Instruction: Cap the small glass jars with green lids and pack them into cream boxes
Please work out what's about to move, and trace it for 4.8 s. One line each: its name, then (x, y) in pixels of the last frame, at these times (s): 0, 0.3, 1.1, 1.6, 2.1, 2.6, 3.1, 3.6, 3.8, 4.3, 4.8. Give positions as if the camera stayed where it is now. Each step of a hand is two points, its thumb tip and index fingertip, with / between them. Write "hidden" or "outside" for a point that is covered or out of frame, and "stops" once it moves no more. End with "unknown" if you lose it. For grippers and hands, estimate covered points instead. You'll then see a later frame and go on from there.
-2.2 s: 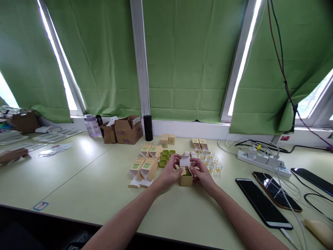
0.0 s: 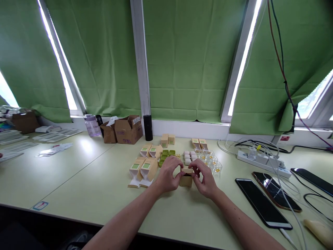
small cream box: (186, 178) (186, 177) (186, 178) (186, 177) (187, 178) (187, 176) (186, 174) (187, 174) (187, 174) (190, 173) (178, 143)
left hand: (183, 172)/(184, 171) (182, 174)/(183, 173) (182, 175)/(183, 176) (182, 175)/(182, 177) (183, 176)/(182, 179) (178, 168)/(183, 165) (176, 169)/(182, 163) (177, 170)/(182, 168) (177, 169)/(182, 166) (188, 177)/(195, 164) (175, 144)/(182, 136)
right hand: (191, 174)/(189, 171) (189, 175)/(190, 174) (192, 176)/(192, 178) (192, 177)/(193, 180) (192, 177)/(193, 181) (195, 177)/(189, 170) (196, 177)/(190, 167) (196, 170)/(193, 163) (196, 171)/(194, 167) stops

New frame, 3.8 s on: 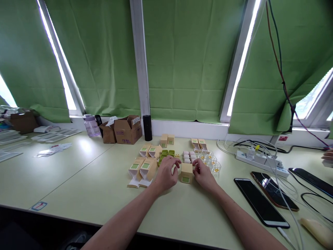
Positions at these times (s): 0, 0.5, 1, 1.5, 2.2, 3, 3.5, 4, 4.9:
small cream box: (186, 174) (189, 173) (178, 143) (175, 142) (172, 141) stops
green square lid: hidden hidden (170, 163) (170, 163) (170, 163) (170, 163) (170, 163) (175, 163) (187, 164)
left hand: (176, 169)/(181, 166) (187, 177)/(194, 164) (174, 145)/(181, 136) (169, 146)/(175, 140) (175, 150)/(176, 145) (175, 146)/(175, 140) (169, 164)/(169, 165) unknown
right hand: (195, 172)/(193, 167) (197, 173)/(194, 168) (196, 173)/(194, 167) (196, 173)/(192, 167) (196, 173)/(192, 167) (196, 173)/(191, 167) (194, 174)/(190, 171) (192, 174)/(189, 172) (190, 169)/(189, 159)

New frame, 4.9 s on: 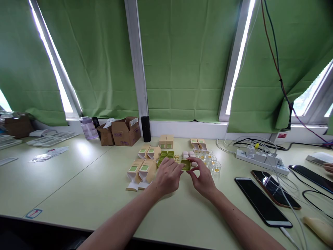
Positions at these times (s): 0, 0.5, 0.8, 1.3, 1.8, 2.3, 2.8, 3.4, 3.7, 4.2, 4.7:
green square lid: (186, 165) (186, 164) (186, 164) (184, 165) (184, 167) (186, 167) (180, 162) (174, 154) (174, 154) (175, 156) (178, 158)
small gold lid insert: hidden hidden hidden hidden hidden hidden hidden hidden (178, 163) (182, 162) (186, 161)
left hand: (180, 171)/(182, 170) (180, 169)/(183, 162) (180, 168)/(182, 161) (181, 167)/(178, 165) (177, 164)/(178, 169) (179, 171)/(184, 160) (179, 167)/(181, 157) (174, 160)/(171, 150) (174, 161)/(172, 150) (175, 161)/(172, 151) (176, 165)/(176, 154)
right hand: (190, 170)/(188, 160) (190, 171)/(192, 159) (190, 172)/(191, 159) (189, 172)/(187, 159) (187, 174)/(186, 162) (189, 172)/(188, 164) (190, 168)/(187, 163) (181, 176)/(178, 170) (180, 174)/(178, 170) (185, 172)/(180, 176) (190, 163)/(186, 162)

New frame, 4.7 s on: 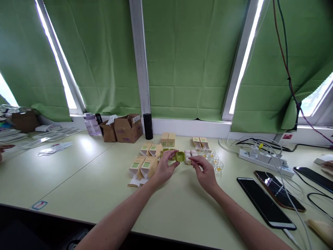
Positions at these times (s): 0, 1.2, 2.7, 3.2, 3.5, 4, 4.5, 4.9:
green square lid: (180, 156) (185, 162) (186, 167) (185, 164) (185, 164) (189, 163) (187, 165) (186, 166)
left hand: (178, 163)/(178, 152) (183, 168)/(183, 157) (186, 172)/(188, 160) (183, 169)/(186, 158) (184, 170)/(186, 158) (180, 164)/(182, 163) (182, 164)/(182, 166) (182, 164)/(181, 167)
right hand: (193, 161)/(189, 160) (191, 162)/(190, 159) (190, 166)/(187, 168) (192, 168)/(186, 163) (189, 170)/(185, 157) (192, 167)/(189, 156) (190, 169)/(187, 159) (190, 169)/(187, 160)

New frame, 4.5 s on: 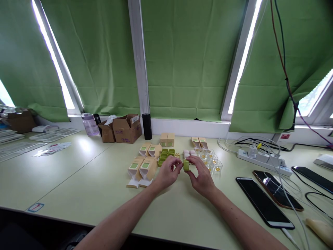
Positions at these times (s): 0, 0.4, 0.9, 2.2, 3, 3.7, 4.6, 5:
left hand: (181, 164)/(181, 167) (181, 164)/(180, 167) (181, 164)/(179, 167) (180, 163)/(178, 166) (182, 169)/(183, 155) stops

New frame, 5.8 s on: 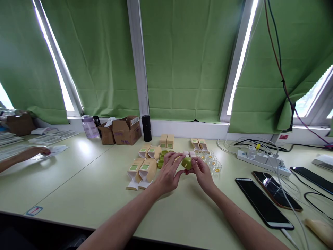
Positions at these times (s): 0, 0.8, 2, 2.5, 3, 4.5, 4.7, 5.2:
green square lid: (187, 163) (178, 156) (177, 156) (177, 157) (178, 158) (182, 164) stops
left hand: (181, 170)/(186, 156) (179, 161)/(177, 153) (179, 163)/(175, 152) (180, 164)/(175, 153) (180, 165)/(176, 153) (181, 171)/(182, 159) stops
right hand: (193, 160)/(190, 163) (197, 160)/(196, 160) (195, 158)/(196, 154) (196, 159)/(194, 156) (197, 159)/(192, 157) (187, 164)/(185, 164) stops

